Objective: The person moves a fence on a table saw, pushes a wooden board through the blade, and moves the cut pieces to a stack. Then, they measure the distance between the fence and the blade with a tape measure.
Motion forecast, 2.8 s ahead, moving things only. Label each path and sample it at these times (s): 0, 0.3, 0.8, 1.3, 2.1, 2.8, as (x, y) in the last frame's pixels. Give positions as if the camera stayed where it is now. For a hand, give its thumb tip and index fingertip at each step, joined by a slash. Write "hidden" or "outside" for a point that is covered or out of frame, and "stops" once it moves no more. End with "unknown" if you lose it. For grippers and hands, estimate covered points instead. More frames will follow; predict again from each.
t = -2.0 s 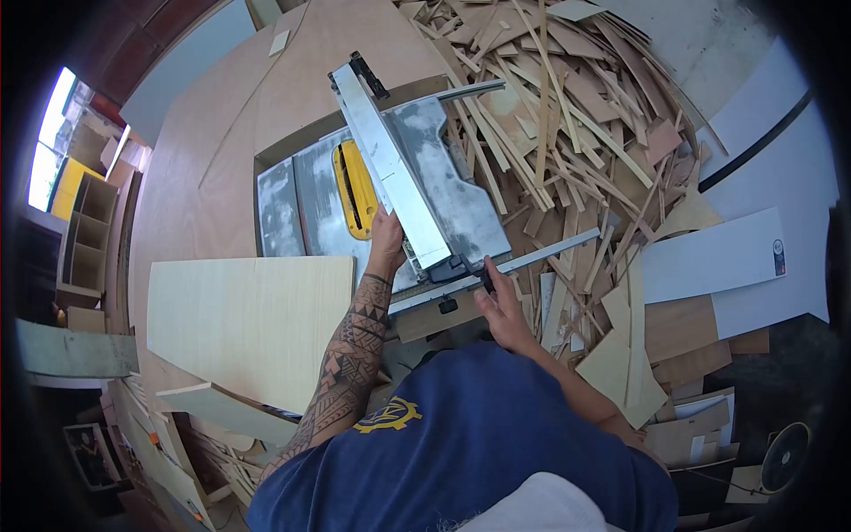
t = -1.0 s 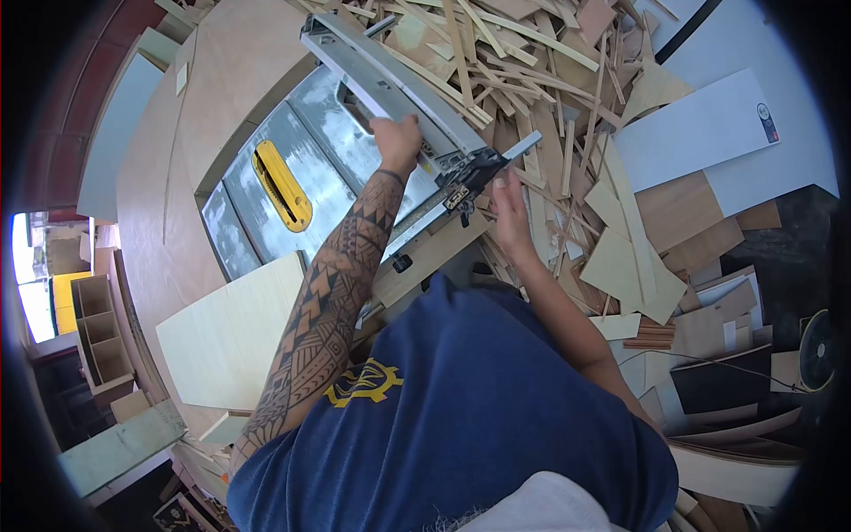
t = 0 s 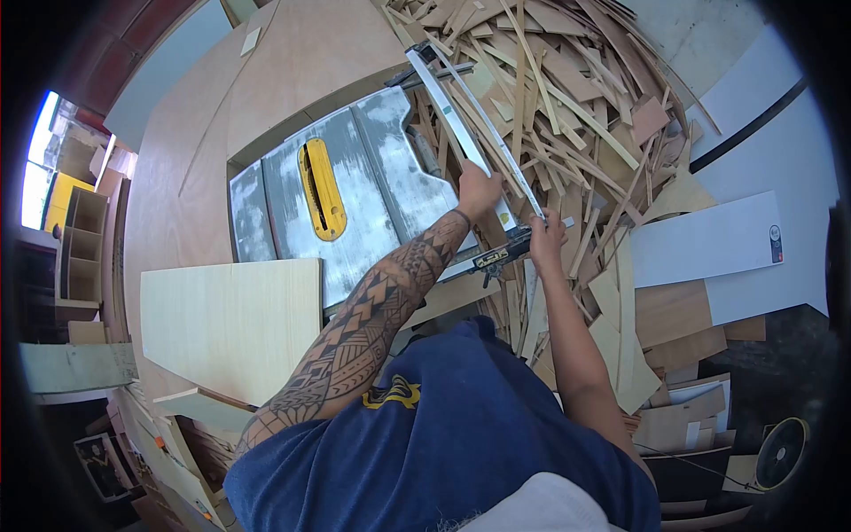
metal table saw fence: (472, 136) (490, 145) (486, 146) (480, 145) (458, 170) (458, 170)
long pale plywood board: (233, 323) (233, 323) (233, 323) (233, 323) (225, 347) (267, 352)
left hand: (497, 170)/(473, 165) (517, 184)/(490, 171) (498, 284)/(497, 247) (505, 261)/(494, 245) (292, 402)/(307, 398) (278, 408)/(295, 395)
right hand: (527, 215)/(542, 205) (546, 211)/(567, 205) (550, 208)/(557, 205) (556, 202)/(545, 211) (392, 348)/(399, 348) (417, 339)/(415, 340)

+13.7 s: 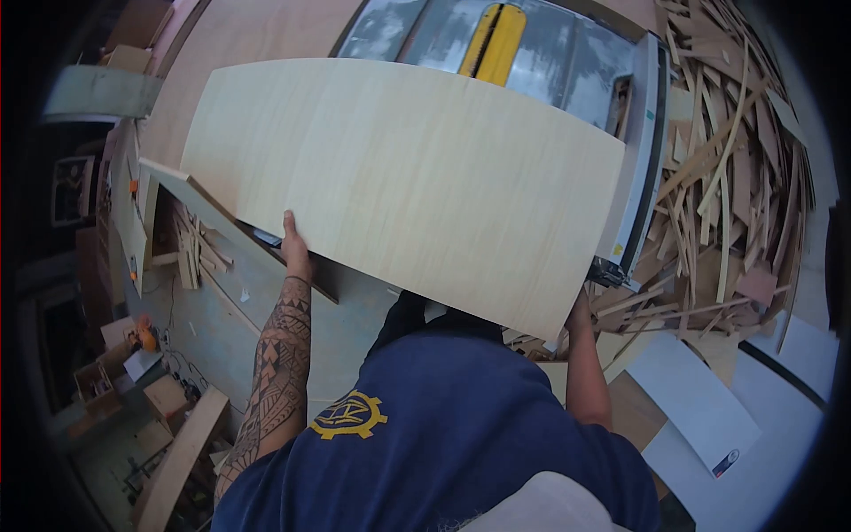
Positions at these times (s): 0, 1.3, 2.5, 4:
long pale plywood board: (406, 180) (391, 145) (393, 168) (384, 155)
left hand: (288, 208)/(303, 216) (377, 205)/(395, 203) (305, 234)/(316, 191) (307, 229)/(319, 185)
right hand: (575, 268)/(559, 265) (546, 316)/(559, 320) (482, 288)/(513, 267) (485, 282)/(518, 261)

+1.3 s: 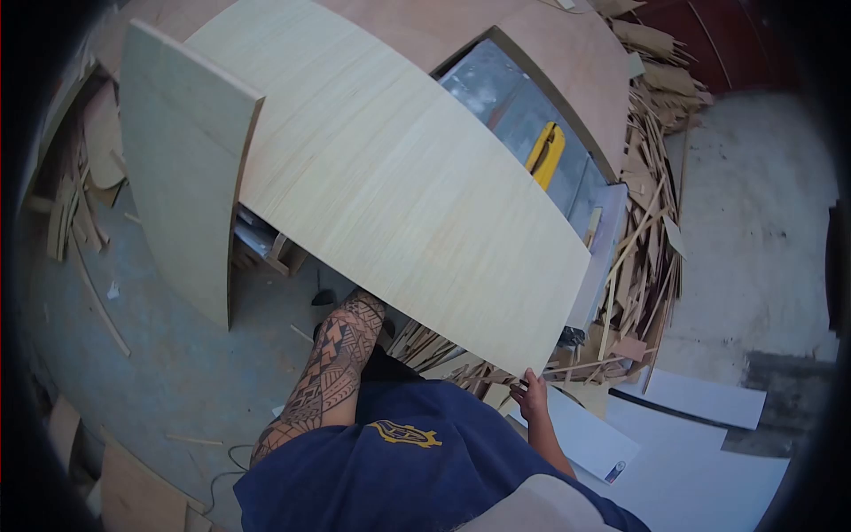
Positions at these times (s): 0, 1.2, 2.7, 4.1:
long pale plywood board: (399, 186) (488, 233) (483, 218) (498, 190)
left hand: (382, 245)/(392, 246) (348, 261)/(400, 220) (349, 256)/(401, 214) (384, 203)/(428, 171)
right hand: (529, 365)/(528, 369) (512, 343)/(533, 329) (514, 339)/(537, 325) (531, 301)/(553, 289)

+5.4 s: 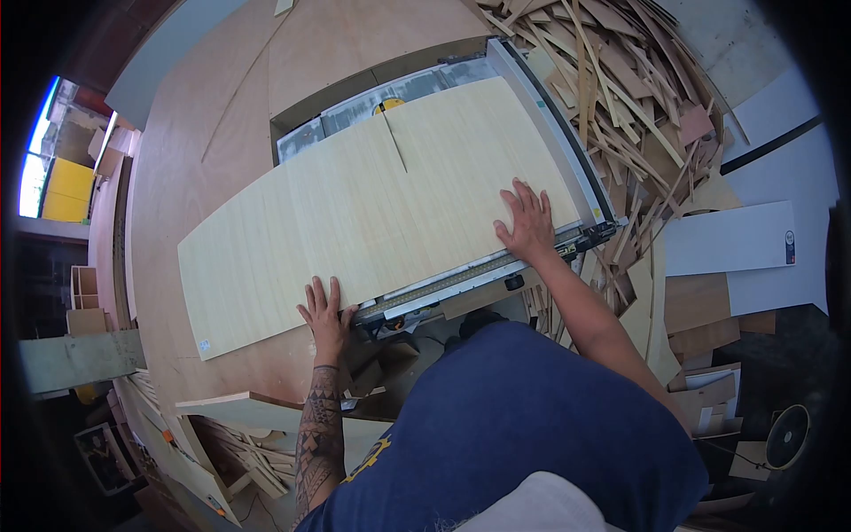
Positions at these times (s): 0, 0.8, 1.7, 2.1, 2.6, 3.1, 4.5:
long pale plywood board: (372, 206) (348, 163) (294, 144) (292, 141) (285, 143) (260, 152) (223, 204)
short pale plywood offcut: hidden hidden (443, 94) (440, 83) (445, 86) (442, 68) hidden
right hand: (499, 220)/(508, 188) (478, 172)/(485, 139) (455, 126)/(462, 98) (462, 117)/(467, 102) (471, 107)/(483, 127) (473, 81)/(472, 90) (362, 332)/(335, 325)

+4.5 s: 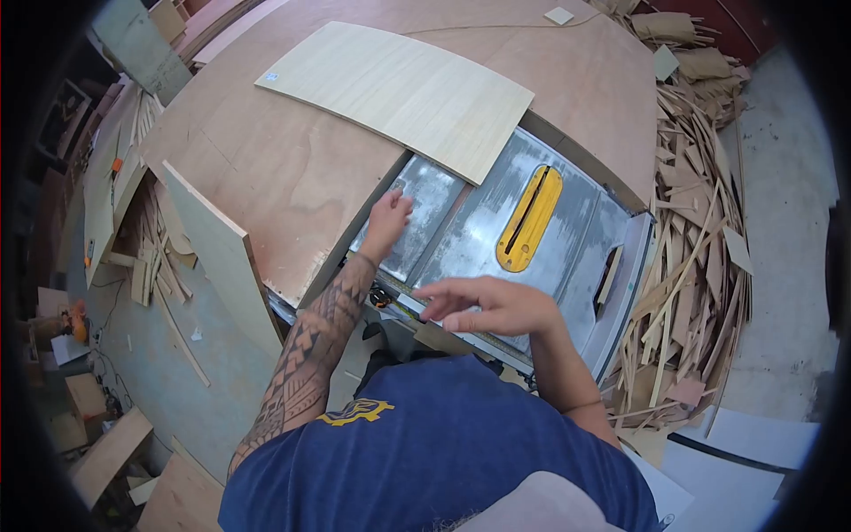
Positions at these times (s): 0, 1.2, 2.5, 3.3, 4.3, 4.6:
long pale plywood board: (399, 93) (349, 136) (231, 145) (154, 304) (201, 319) (201, 302)
pale plywood panel: (219, 266) (219, 266) (147, 418) (156, 457) (138, 438) (123, 394)
left hand: (409, 192)/(405, 189) (269, 159)/(286, 163) (136, 466)/(137, 473) (158, 503)/(160, 509) (141, 474)/(141, 482) (132, 440)/(121, 438)
right hand: (447, 323)/(419, 292) (464, 194)/(440, 175) (226, 177)/(233, 148) (119, 288)/(127, 280) (185, 320)/(167, 298) (168, 446)/(138, 413)

